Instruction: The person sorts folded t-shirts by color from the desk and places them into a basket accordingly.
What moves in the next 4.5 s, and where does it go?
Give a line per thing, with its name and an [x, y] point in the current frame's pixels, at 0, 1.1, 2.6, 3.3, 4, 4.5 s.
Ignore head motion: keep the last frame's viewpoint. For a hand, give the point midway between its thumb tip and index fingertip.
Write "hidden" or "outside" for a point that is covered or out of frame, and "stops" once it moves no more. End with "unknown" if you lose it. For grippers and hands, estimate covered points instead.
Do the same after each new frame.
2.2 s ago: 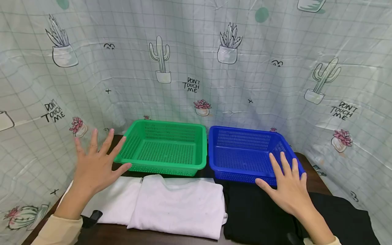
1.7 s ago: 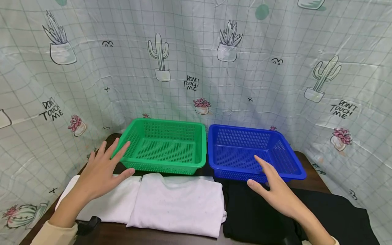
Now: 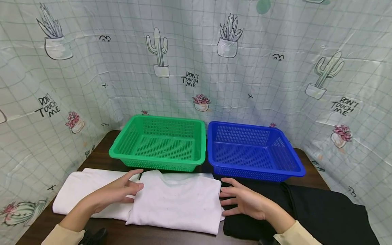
folded white t-shirt: [177, 201] [175, 203] [154, 144] [161, 136] [163, 139] [162, 142]
left hand: [146, 176] [162, 184] [137, 129] [147, 125] [150, 129] [149, 132]
right hand: [222, 182] [195, 190] [185, 133] [185, 127] [185, 132] [183, 136]

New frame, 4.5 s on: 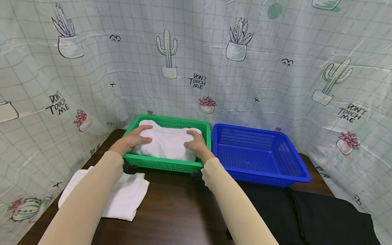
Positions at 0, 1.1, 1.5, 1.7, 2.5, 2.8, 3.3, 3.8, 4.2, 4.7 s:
left hand: [155, 132] [156, 141] [156, 140] [157, 139] [133, 132] [107, 151] [91, 173] [93, 175] [101, 177] [106, 177]
right hand: [188, 137] [185, 144] [185, 143] [184, 143] [179, 145] [175, 167] [164, 187] [158, 186] [155, 182] [144, 183]

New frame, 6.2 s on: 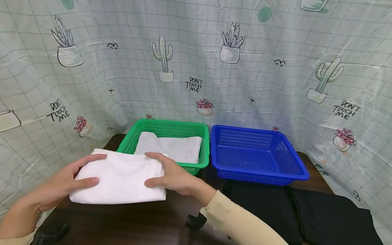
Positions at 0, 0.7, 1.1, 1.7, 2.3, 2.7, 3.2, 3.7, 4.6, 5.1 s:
folded white t-shirt: [121, 178] [161, 139] [165, 140] [166, 144] [167, 148] stops
left hand: [108, 166] [149, 128] [154, 131] [156, 135] [156, 141] [156, 143] [156, 144] [157, 141] [165, 135] [198, 157]
right hand: [148, 167] [182, 134] [185, 136] [184, 140] [185, 145] [184, 147] [184, 146] [182, 144] [218, 146] [280, 174]

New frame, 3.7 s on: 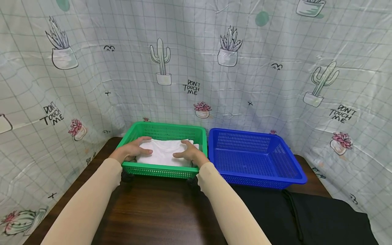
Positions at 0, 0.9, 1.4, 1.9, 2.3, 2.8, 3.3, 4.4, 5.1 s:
folded black t-shirt: [262, 215] [262, 215] [262, 215] [262, 215] [262, 215] [255, 218] [252, 220] [264, 159] [253, 152]
left hand: [154, 144] [162, 138] [196, 160] [221, 190] [229, 198] [237, 203] [240, 206] [249, 147] [241, 142]
right hand: [179, 147] [216, 149] [278, 177] [292, 196] [284, 199] [270, 200] [262, 201] [277, 145] [264, 143]

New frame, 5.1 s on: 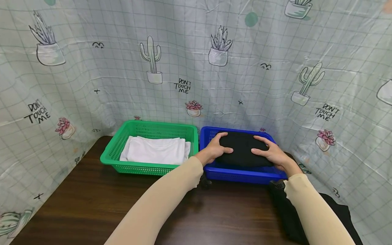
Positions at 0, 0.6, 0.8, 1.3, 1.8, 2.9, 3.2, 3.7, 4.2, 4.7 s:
folded black t-shirt: [243, 150] [241, 153] [241, 154] [239, 157] stops
left hand: [232, 140] [229, 144] [230, 146] [228, 150] [227, 152] [226, 153] [227, 152] [244, 152] [264, 184] [270, 201]
right hand: [253, 141] [249, 146] [249, 147] [249, 151] [249, 154] [248, 156] [247, 155] [279, 155] [323, 189] [323, 201]

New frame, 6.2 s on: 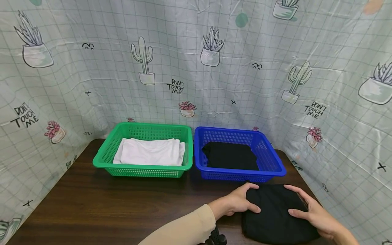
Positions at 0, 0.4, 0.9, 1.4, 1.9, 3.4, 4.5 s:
folded black t-shirt: [277, 212] [275, 210] [266, 187] [247, 152] [237, 148] [233, 154] [233, 155]
left hand: [261, 199] [257, 196] [247, 172] [230, 139] [222, 136] [220, 145] [220, 148]
right hand: [286, 195] [285, 190] [281, 167] [261, 138] [251, 136] [245, 145] [245, 148]

